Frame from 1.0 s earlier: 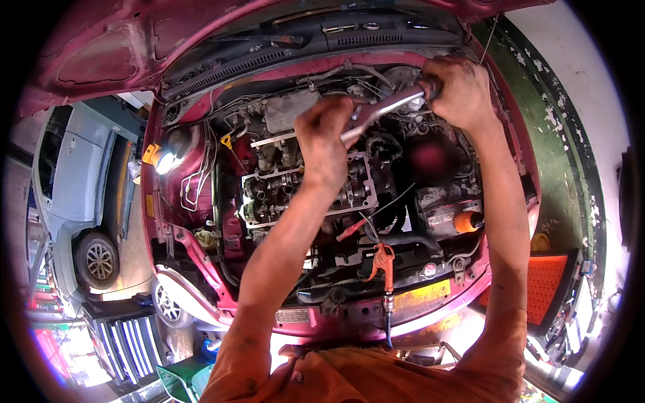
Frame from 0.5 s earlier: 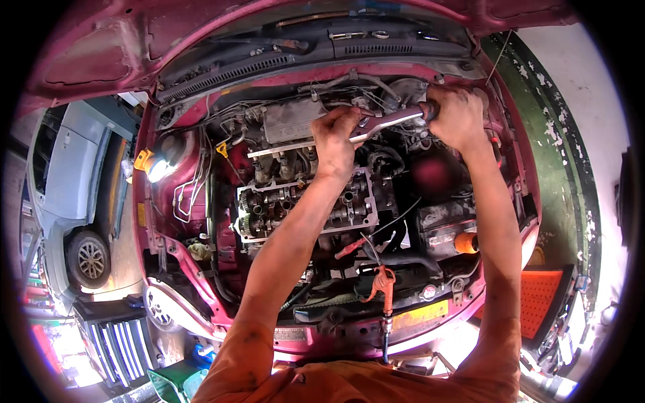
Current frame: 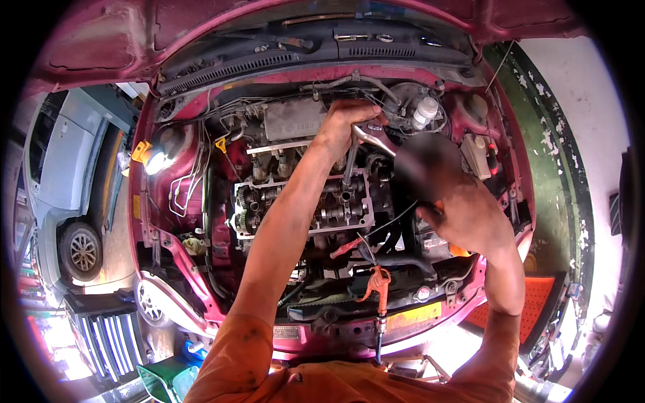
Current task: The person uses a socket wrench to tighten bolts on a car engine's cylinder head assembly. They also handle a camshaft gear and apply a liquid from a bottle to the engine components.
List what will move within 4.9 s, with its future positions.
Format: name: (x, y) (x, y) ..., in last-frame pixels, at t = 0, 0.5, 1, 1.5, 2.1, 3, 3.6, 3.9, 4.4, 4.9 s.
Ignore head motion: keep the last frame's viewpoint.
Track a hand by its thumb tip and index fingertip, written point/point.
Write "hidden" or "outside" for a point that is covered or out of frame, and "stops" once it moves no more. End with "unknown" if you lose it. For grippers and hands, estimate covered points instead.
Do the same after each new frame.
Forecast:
long silver socket wrench with extension: (393, 150) (396, 119) (401, 122) (403, 124) (413, 96) (388, 92) (394, 101) (397, 102) (463, 161) (457, 366)
left hand: (374, 105)/(382, 117) (360, 117)/(365, 122) (361, 116)/(367, 124) (366, 114)/(371, 117) (369, 84)/(378, 85) (371, 106)/(373, 104) (363, 106)/(368, 104) (362, 107)/(367, 103) (420, 168)/(430, 154) outside
right hand: (426, 204)/(437, 188) (425, 118)/(423, 102) (430, 107)/(432, 101) (435, 112)/(437, 105) (447, 90)/(451, 87) (402, 73)/(404, 58) (417, 86)/(419, 80) (421, 87)/(426, 82) (479, 170)/(488, 152) outside

